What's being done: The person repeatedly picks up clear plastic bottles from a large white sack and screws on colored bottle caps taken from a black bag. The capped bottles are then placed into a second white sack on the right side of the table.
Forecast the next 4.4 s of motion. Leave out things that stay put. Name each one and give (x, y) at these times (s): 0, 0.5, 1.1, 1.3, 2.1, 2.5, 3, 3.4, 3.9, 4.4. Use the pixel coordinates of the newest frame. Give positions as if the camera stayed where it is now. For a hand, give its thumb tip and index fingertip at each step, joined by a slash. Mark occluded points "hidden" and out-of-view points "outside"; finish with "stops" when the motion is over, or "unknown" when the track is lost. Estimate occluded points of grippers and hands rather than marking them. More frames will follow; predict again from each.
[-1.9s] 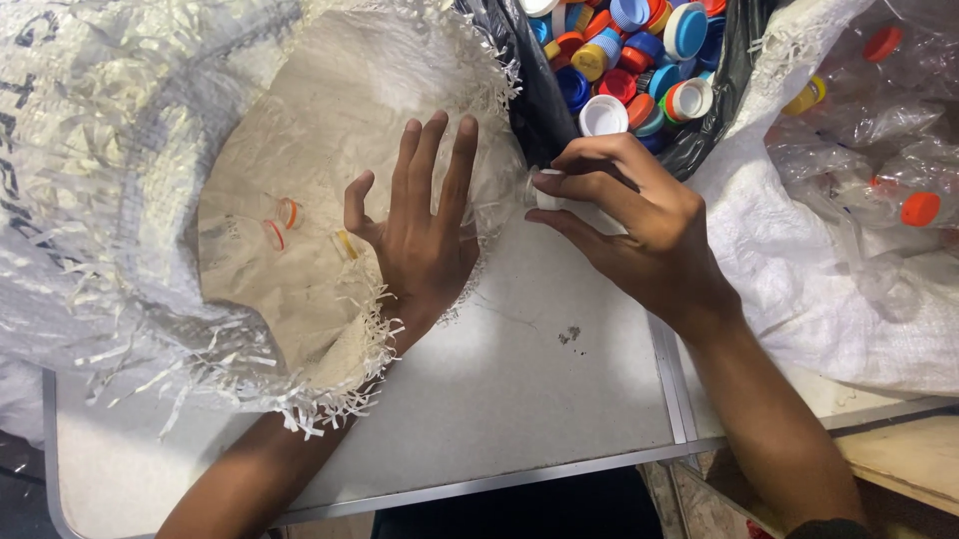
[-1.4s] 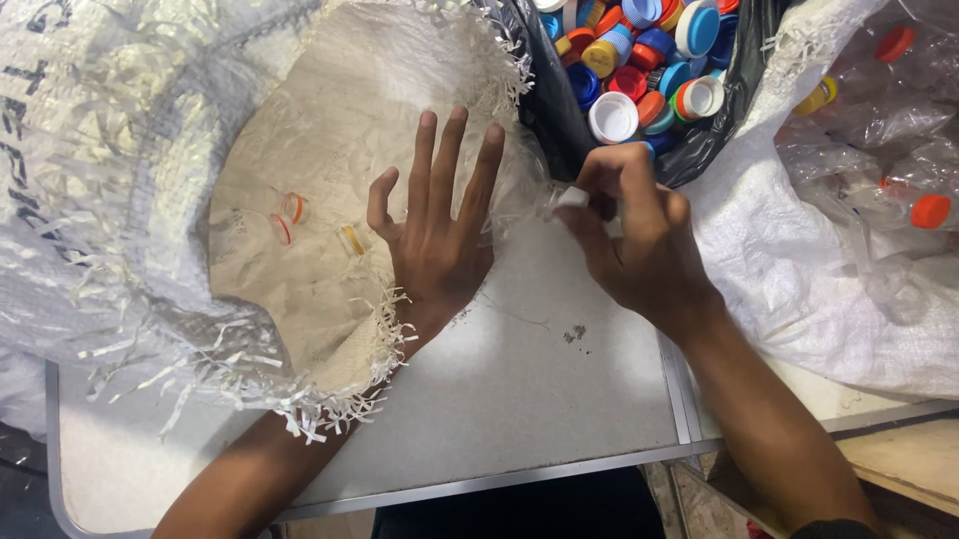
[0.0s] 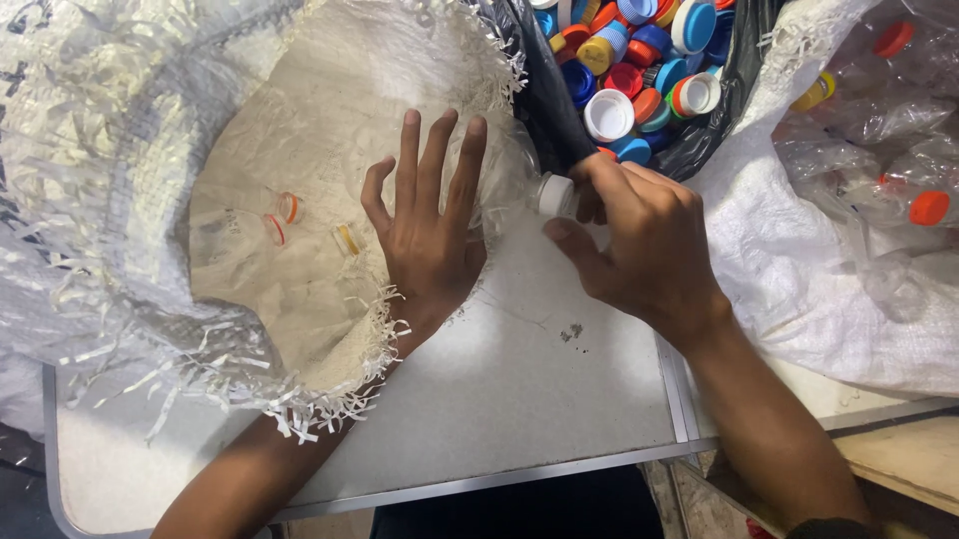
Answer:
white bottle cap: (556, 195) (551, 195) (560, 189) (575, 207) hidden hidden hidden hidden hidden hidden
clear bottle with yellow neck ring: (295, 266) (295, 266) (295, 266) (295, 266) (295, 266) (295, 266) (295, 266) (295, 266) (376, 214) (441, 216)
left hand: (444, 214)/(472, 125) (435, 200)/(483, 126) (438, 198)/(491, 126) (460, 215)/(494, 133) (542, 279)/(586, 256) (540, 311)/(572, 315) (533, 328)/(551, 321) (554, 363)/(560, 331) (531, 280)/(555, 265) (496, 220)/(475, 161)
right hand: (539, 217)/(581, 183) (535, 209)/(565, 189) (548, 188)/(562, 211) (537, 197)/(564, 153) unknown

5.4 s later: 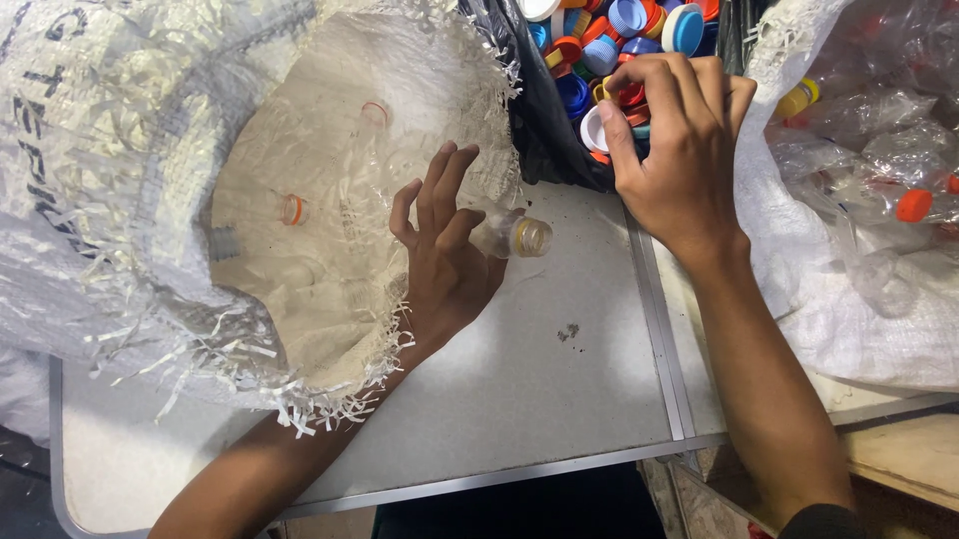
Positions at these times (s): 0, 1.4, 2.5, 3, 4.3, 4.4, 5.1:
yellow bottle cap: hidden (626, 96) (529, 205) (530, 204) (540, 200) (544, 203) (544, 215)
left hand: (522, 221)/(480, 212) (506, 232)/(499, 185) (491, 225)/(469, 170) (497, 224)/(482, 169) (503, 230)/(495, 178) (502, 231)/(499, 182) (498, 228)/(501, 187)
right hand: (609, 111)/(620, 96) (639, 117)/(643, 98) (537, 227)/(535, 174) (532, 229)/(537, 180) (540, 206)/(563, 198) (542, 212)/(563, 212) (547, 194)/(570, 210)

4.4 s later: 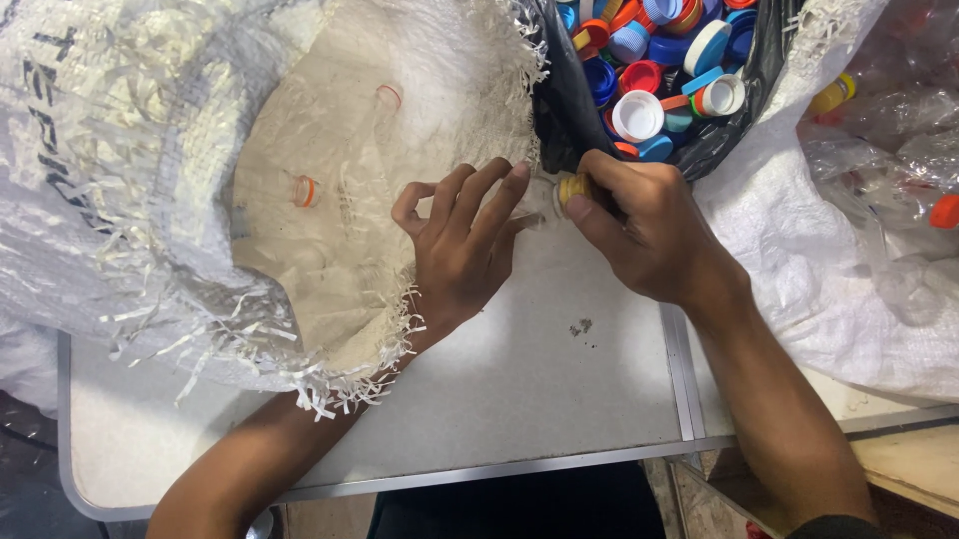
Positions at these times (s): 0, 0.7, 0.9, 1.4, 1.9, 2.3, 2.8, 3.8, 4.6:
clear bottle with yellow neck ring: (468, 204) (472, 209) (472, 208) (502, 199) outside (860, 110) (829, 134) stops
yellow bottle cap: (572, 190) (573, 204) (572, 201) (631, 185) (776, 172) (858, 165) (819, 181) stops
clear bottle with red neck ring: (373, 154) (373, 154) (373, 154) (373, 154) (373, 154) (373, 154) (373, 154) (475, 184) (458, 204)
orange-red bottle cap: hidden hidden hidden hidden hidden hidden hidden (634, 152) (624, 172)
left hand: (520, 219)/(521, 167) (516, 215)/(523, 172) (505, 206)/(523, 176) (532, 226)/(529, 178) (554, 274)/(587, 223) (562, 296)/(593, 240) (558, 297)/(570, 295) (505, 223)/(517, 149) (522, 221)/(527, 154)
right hand: (565, 200)/(586, 201) (572, 181)/(595, 199) (577, 171)/(590, 210) (589, 189)/(609, 167) outside (787, 154)/(870, 147) (553, 154)/(552, 137) (536, 194)/(544, 130) (628, 185)/(642, 160)

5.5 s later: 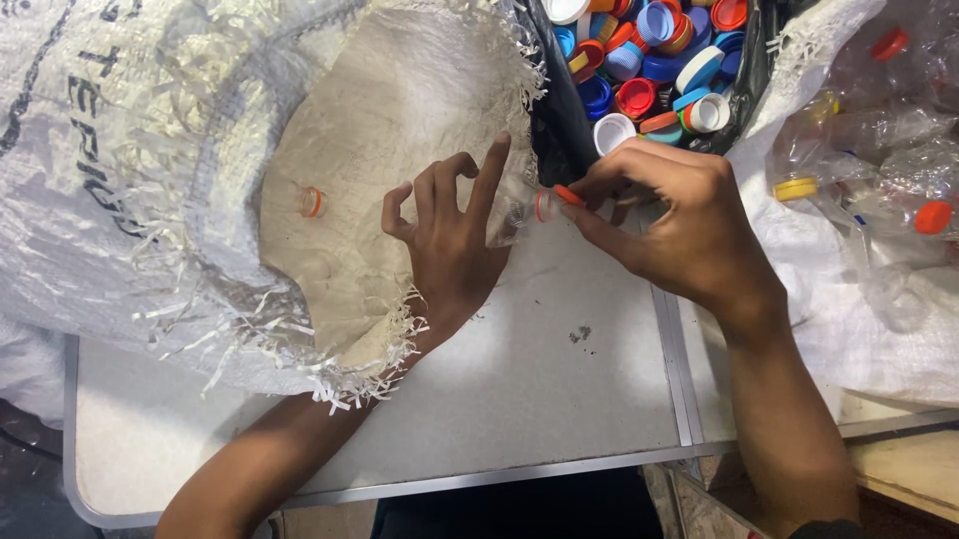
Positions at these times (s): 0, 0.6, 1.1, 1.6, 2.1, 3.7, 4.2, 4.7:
clear bottle with red neck ring: (462, 210) (451, 209) (452, 209) (452, 207) (457, 210) (642, 114) hidden hidden
orange-red bottle cap: (569, 196) (533, 263) (543, 255) (563, 195) (546, 206) (773, 162) hidden hidden
left hand: (499, 226)/(503, 139) (510, 213)/(492, 137) (510, 218)/(494, 146) (505, 222)/(497, 156) (508, 228)/(503, 161) (548, 237)/(536, 184) (537, 225)/(534, 162) (533, 230)/(539, 177)
right hand: (574, 207)/(580, 181) (534, 266)/(543, 223) (547, 274)/(547, 242) (563, 219)/(567, 181) (549, 228)/(552, 192) (748, 136)/(793, 125) unknown

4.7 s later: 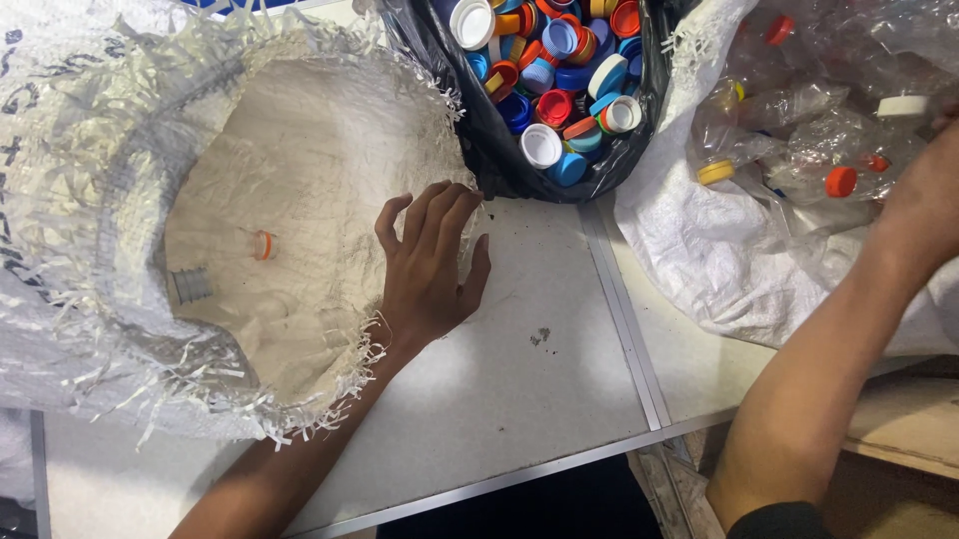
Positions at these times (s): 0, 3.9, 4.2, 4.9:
clear bottle with orange neck ring: (220, 240) (220, 240) (220, 240) (263, 208)
white woven sack of capped bottles: (764, 228) (739, 226) (776, 250) (776, 250)
left hand: (482, 243)/(474, 194) (721, 26)/(700, 27) (618, 207)/(573, 124) (420, 260)/(396, 229)
right hand: outside/(929, 120) (755, 111)/(748, 78) (620, 122)/(603, 128) (242, 284)/(269, 250)

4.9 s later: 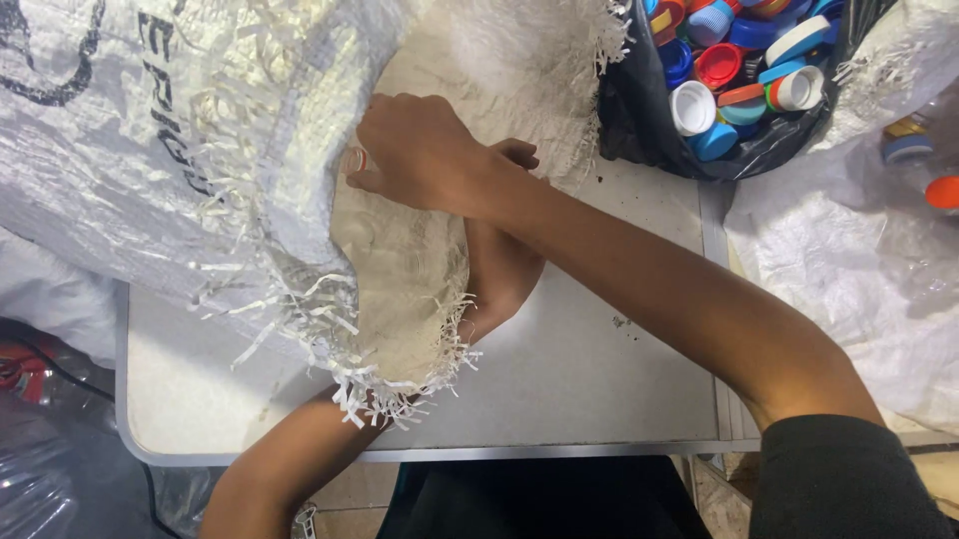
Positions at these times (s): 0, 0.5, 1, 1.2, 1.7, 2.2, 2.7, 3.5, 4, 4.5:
clear bottle with orange neck ring: (430, 102) (512, 77) (526, 161) (525, 155) (525, 164) stops
red bottle cap: hidden hidden hidden hidden hidden hidden hidden (753, 64) (670, 145) (662, 145)
left hand: (550, 199)/(536, 159) (559, 189)/(538, 148) (575, 192)/(561, 105) (567, 184)/(557, 97) (564, 188)/(560, 109) (567, 188)/(565, 101) (564, 188)/(571, 100) (568, 192)/(572, 104) stops
right hand: (357, 183)/(388, 154) (558, 88)/(591, 47) (723, 115)/(736, 86) (822, 33)/outside (777, 32)/outside (777, 48)/(788, 11) (800, 39)/(814, 12) (744, 99)/(765, 68) (668, 154)/(680, 110) (655, 164)/(665, 119)

